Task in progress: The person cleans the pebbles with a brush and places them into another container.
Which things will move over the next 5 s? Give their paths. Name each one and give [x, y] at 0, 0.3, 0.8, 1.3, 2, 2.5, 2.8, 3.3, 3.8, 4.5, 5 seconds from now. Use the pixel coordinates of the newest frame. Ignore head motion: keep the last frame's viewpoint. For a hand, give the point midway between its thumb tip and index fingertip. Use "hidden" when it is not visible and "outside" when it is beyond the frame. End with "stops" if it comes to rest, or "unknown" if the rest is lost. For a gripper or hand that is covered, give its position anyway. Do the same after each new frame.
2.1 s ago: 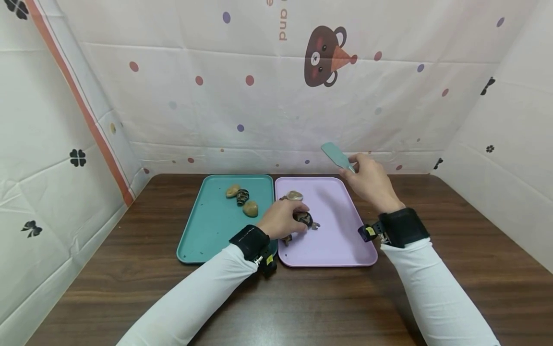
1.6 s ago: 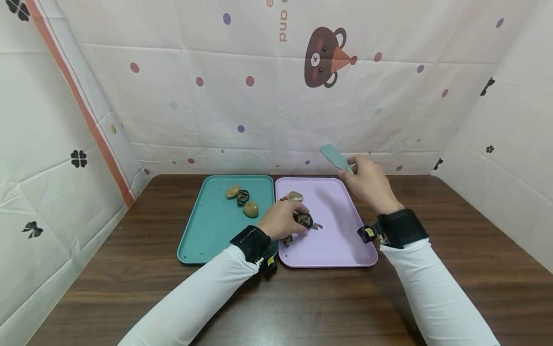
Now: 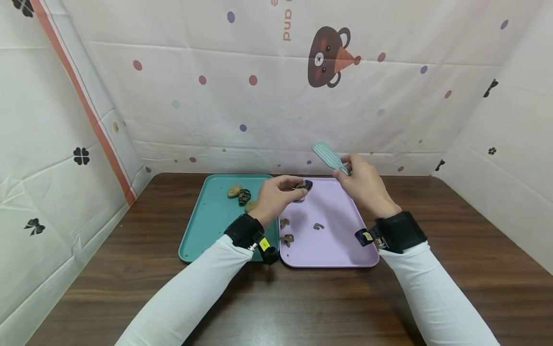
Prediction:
teal cleaning brush: [333, 160] [330, 156] [324, 156] [317, 155] [313, 154] [315, 153] [312, 151] stops
smooth black pebble: [303, 185] [301, 182] [296, 174] [288, 163] [289, 158] [281, 150] [287, 154] [283, 148] [280, 146] [278, 144] [276, 142]
left hand: [307, 187] [304, 178] [297, 168] [286, 157] [286, 150] [277, 143] [284, 146] [279, 142] [276, 140] [274, 137] [271, 135]
right hand: [341, 165] [337, 162] [331, 162] [324, 163] stops

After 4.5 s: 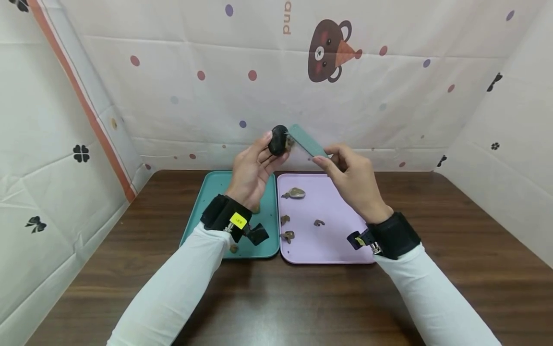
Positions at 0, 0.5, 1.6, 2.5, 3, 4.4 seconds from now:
teal cleaning brush: [314, 147] [315, 145] [312, 151] [314, 147] [306, 156] [300, 159]
left hand: [274, 133] [270, 131] [267, 135] [263, 135] [262, 135] [268, 139]
right hand: [321, 159] [322, 157] [320, 159] [319, 161] [314, 165] [310, 166]

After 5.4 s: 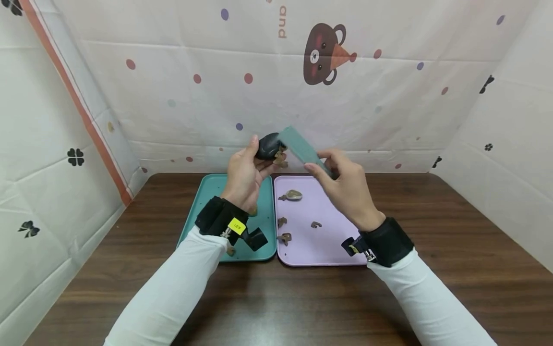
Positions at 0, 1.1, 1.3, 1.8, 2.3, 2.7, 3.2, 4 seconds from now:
smooth black pebble: [269, 146] [268, 142] [268, 141] [270, 139] [270, 139] [278, 145] [283, 142] [278, 144]
left hand: [263, 139] [268, 136] [267, 136] [266, 135] [266, 135] [275, 139] [280, 140] [281, 140]

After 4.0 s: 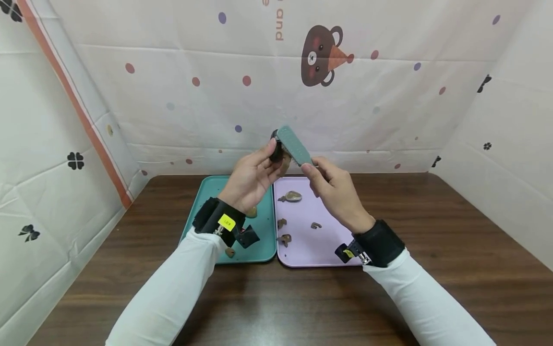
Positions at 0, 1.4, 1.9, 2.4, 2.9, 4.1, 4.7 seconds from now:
teal cleaning brush: [300, 153] [299, 153] [306, 149] [302, 150] [301, 155] [308, 152] [314, 157]
right hand: [307, 167] [305, 165] [310, 164] [309, 165] [311, 168] [313, 167] [322, 169]

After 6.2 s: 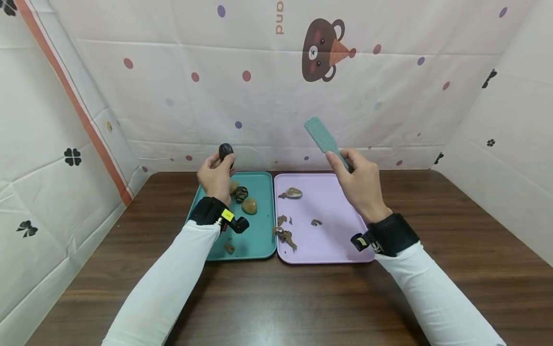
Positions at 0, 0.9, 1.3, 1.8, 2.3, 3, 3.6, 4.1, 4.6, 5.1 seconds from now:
teal cleaning brush: [327, 143] [338, 144] [343, 149] [350, 157] [358, 166] [356, 180] [355, 186] stops
smooth black pebble: [226, 154] [217, 171] [216, 175] [220, 177] [223, 179] [224, 181] stops
left hand: [227, 151] [216, 169] [216, 174] [220, 176] [223, 179] [225, 180] [222, 180] stops
right hand: [335, 157] [346, 156] [350, 162] [357, 167] [365, 172] [366, 185] [363, 192] stops

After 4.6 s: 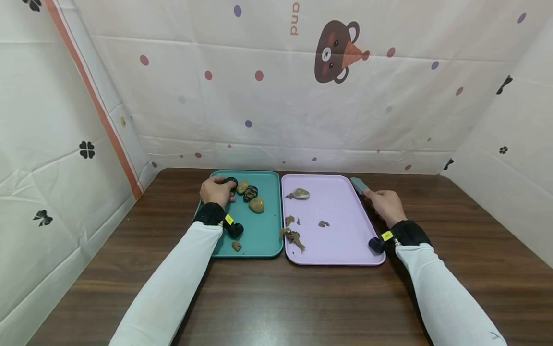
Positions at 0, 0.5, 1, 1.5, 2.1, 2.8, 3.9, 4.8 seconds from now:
teal cleaning brush: [362, 188] [362, 188] [363, 188] [362, 188] [358, 180] [352, 160] [346, 142] [345, 143]
left hand: [229, 179] [228, 177] [235, 169] [260, 167] [281, 172] [301, 185] [307, 195] [306, 193]
right hand: [371, 196] [370, 197] [370, 196] [370, 196] [366, 188] [360, 168] [353, 155] [353, 155]

